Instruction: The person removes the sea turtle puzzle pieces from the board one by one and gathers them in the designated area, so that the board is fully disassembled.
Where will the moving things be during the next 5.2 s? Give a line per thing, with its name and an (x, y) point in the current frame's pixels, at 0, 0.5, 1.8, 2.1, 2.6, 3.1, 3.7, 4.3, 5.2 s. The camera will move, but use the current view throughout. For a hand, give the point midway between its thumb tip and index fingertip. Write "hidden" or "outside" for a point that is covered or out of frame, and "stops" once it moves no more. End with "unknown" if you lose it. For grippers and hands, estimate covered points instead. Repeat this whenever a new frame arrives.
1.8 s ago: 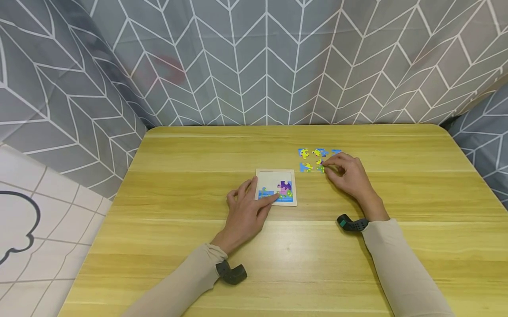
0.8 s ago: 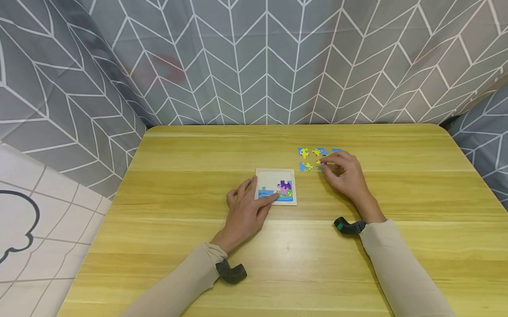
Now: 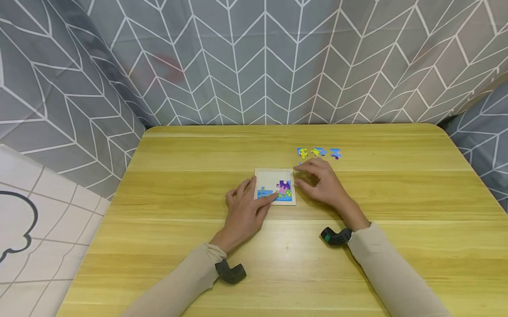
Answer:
right hand: (294, 177) (281, 187) (280, 188) (279, 188) (279, 188) (280, 188) (278, 191) (277, 193) (281, 191)

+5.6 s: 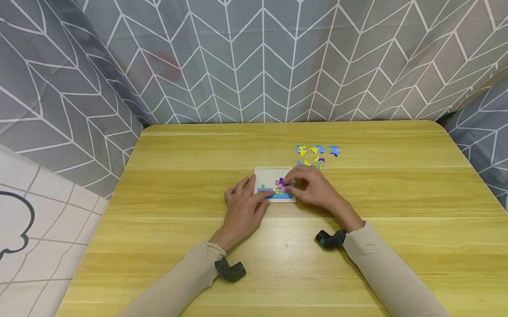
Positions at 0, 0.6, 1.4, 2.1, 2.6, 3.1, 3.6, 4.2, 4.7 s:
purple puzzle piece: (282, 182) (311, 164) (334, 163) stops
right hand: (283, 187) (312, 168) (335, 165) (336, 166) (336, 166) (337, 165) (335, 161) (300, 174) (272, 190)

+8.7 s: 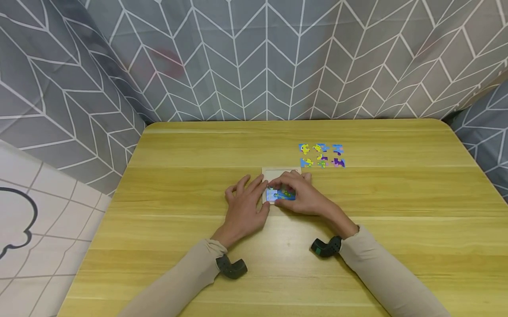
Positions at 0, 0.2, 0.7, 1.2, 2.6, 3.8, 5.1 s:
blue corner puzzle piece: (271, 195) (271, 195) (272, 194) (272, 195) (308, 175) (308, 182) hidden
right hand: (270, 195) (269, 196) (268, 195) (268, 196) (306, 174) (305, 181) (282, 193)

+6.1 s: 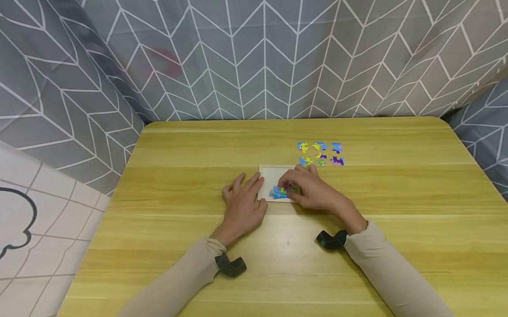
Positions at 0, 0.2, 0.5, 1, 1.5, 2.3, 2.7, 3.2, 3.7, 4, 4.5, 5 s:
blue and green edge puzzle piece: (279, 193) (278, 194) (279, 194) (278, 195) (280, 196) (311, 172) (323, 170) (325, 178) stops
right hand: (281, 191) (281, 192) (280, 195) (277, 200) (280, 198) (309, 174) (322, 172) (324, 180) (322, 181) (318, 180) (292, 189) (287, 197)

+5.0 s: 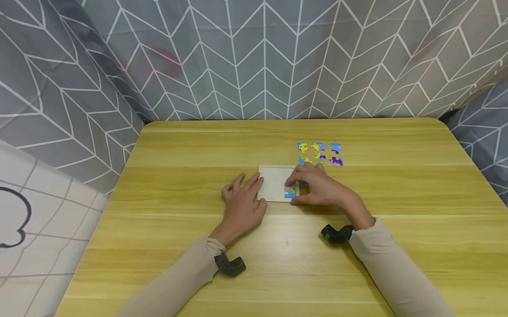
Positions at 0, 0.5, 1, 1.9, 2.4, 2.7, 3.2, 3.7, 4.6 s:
pink, green and blue corner puzzle piece: (291, 191) (291, 192) (291, 191) (291, 189) (291, 189) (292, 188) (313, 177) (335, 177) (342, 179)
right hand: (287, 197) (288, 196) (288, 196) (288, 194) (287, 193) (288, 190) (310, 180) (333, 177) (339, 181)

